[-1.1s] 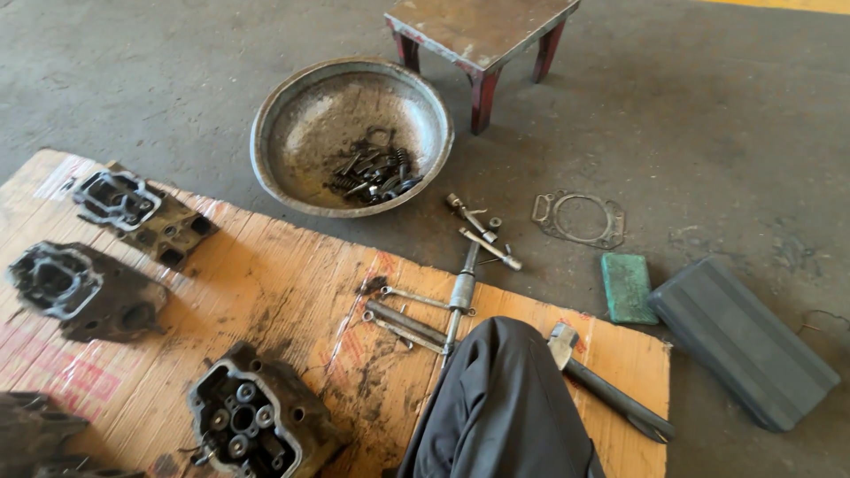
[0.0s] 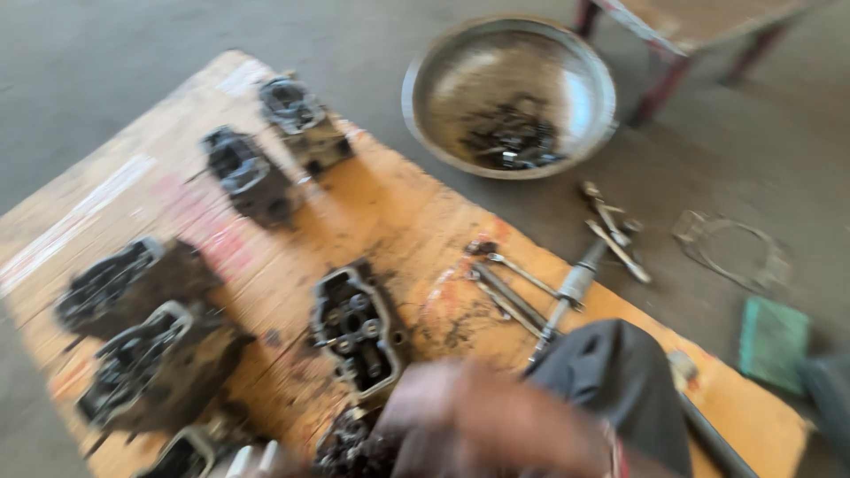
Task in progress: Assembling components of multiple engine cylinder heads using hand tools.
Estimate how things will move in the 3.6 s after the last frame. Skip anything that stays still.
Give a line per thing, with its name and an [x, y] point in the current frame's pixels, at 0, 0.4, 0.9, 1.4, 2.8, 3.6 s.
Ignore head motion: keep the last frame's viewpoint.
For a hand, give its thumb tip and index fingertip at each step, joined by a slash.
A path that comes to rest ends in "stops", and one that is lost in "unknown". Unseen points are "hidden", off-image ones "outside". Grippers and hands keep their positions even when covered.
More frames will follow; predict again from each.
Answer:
small bent metal pipe: [319, 343] [294, 351] [284, 353] [303, 358] [303, 348] [306, 346]
right hand: [439, 444]/[429, 407] [401, 365]/[402, 332] [405, 353]/[400, 330] [404, 356]/[399, 331] [408, 354]/[405, 332] [405, 348]/[403, 328]

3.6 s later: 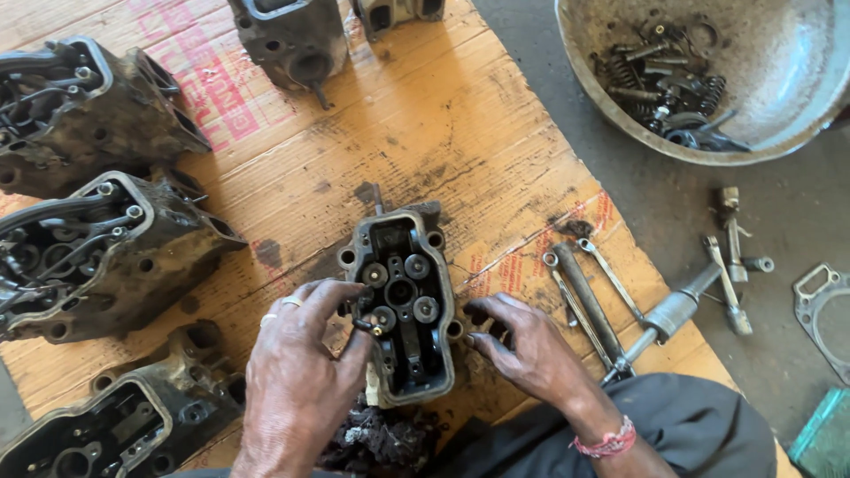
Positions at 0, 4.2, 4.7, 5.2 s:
socket wrench with cross handle: [732, 232] [738, 211] [737, 214] [659, 311]
small bent metal pipe: [365, 323] [322, 274] hidden hidden
right hand: [475, 337]/[473, 306] [732, 242]/[746, 235] [739, 241]/[757, 235] [700, 336]/[739, 312]

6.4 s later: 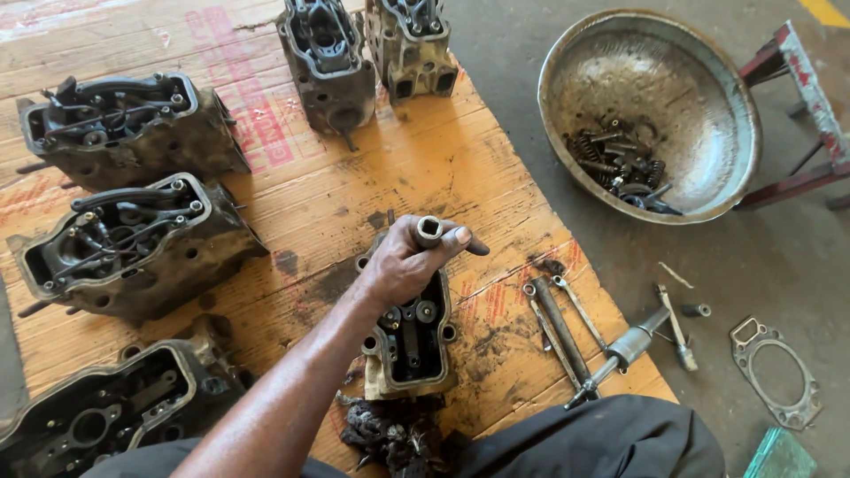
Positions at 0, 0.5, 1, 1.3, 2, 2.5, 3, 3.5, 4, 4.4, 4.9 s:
socket wrench with cross handle: [433, 236] [443, 234] [447, 243] [451, 251] [459, 254] [448, 258] [408, 212] [212, 293] [256, 263] [263, 259] [265, 260]
steel hammer with black handle: hidden hidden hidden [660, 256] [724, 38] [617, 247] [541, 326] [504, 345] stops
valve spring with retainer: [424, 281] [424, 281] [424, 281] [424, 281] [424, 281] [424, 281] [424, 281] [424, 281] [420, 292] [416, 301] [416, 301]
left hand: [466, 234]/[476, 250] [471, 234]/[484, 244] [472, 238]/[478, 255] [470, 244]/[475, 258] [460, 252]/[471, 249] [467, 259]/[483, 242] [449, 206]/[463, 176] [266, 256]/[287, 232] [285, 249]/[306, 243] [291, 248]/[310, 243] [297, 246]/[314, 243]

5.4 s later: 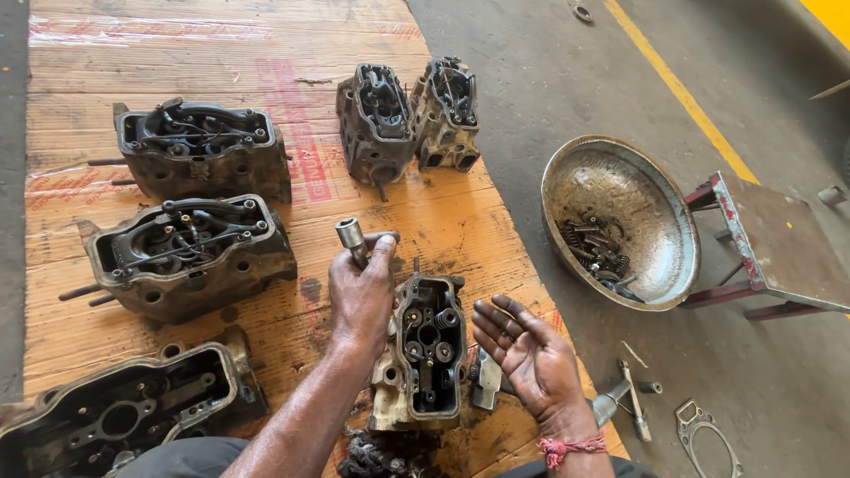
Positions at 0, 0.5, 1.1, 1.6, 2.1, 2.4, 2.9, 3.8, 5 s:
socket wrench with cross handle: [356, 247] [358, 244] [368, 252] [379, 245] [428, 242] [438, 267] [432, 281] [444, 282] [435, 270]
steel hammer with black handle: [493, 381] [493, 381] [493, 381] [493, 381] [500, 385] [502, 384] [492, 386] [507, 294] [589, 395]
valve spring with retainer: [448, 319] [448, 316] [586, 259] [620, 265] hidden hidden hidden hidden hidden
left hand: [389, 240]/[390, 241] [388, 238]/[394, 241] [396, 243]/[405, 242] [408, 239]/[415, 240] [455, 254]/[473, 242] [458, 279]/[476, 277] [466, 281]/[468, 301] [462, 288]/[466, 299] [469, 269]/[482, 280]
right hand: [527, 314]/[496, 302] [454, 329]/[442, 302] [590, 268]/[595, 256] [614, 264]/[623, 249] [542, 385]/[548, 357] [536, 373]/[538, 346] [523, 409]/[524, 367] [515, 338]/[516, 333] [592, 438]/[587, 435]

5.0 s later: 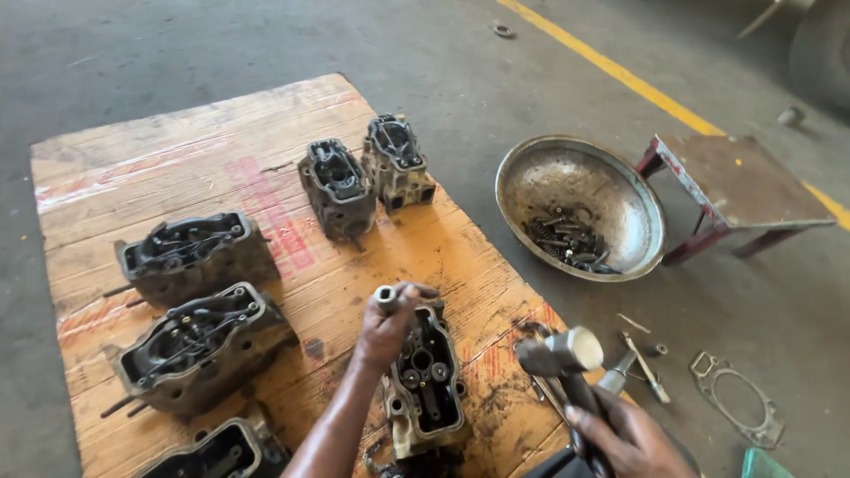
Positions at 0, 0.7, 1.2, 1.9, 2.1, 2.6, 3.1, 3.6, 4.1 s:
socket wrench with cross handle: [388, 301] [401, 306] [380, 283] [353, 266] [349, 267] [366, 261] [400, 292] [393, 306] [402, 312]
steel hammer with black handle: [567, 369] [513, 369] [515, 376] [515, 376] [515, 376] [515, 376] [515, 376] [502, 371] [512, 325]
valve spring with retainer: [394, 342] [394, 342] [394, 342] [405, 338] [407, 338] [575, 249] hidden hidden hidden
left hand: [417, 291]/[433, 296] [409, 312]/[409, 293] [387, 291]/[388, 262] [351, 276]/[347, 249] [345, 277]/[343, 249] [391, 254]/[401, 244] [428, 286]/[437, 295] [423, 295]/[431, 311] [428, 296]/[430, 317]
right hand: [569, 407]/[570, 406] [531, 392]/[538, 366] [439, 336]/[442, 329] [409, 336]/[416, 319] [403, 337]/[413, 330] [569, 245]/[574, 243] [528, 316]/[534, 296] [525, 392]/[518, 351] [523, 366]/[519, 346]

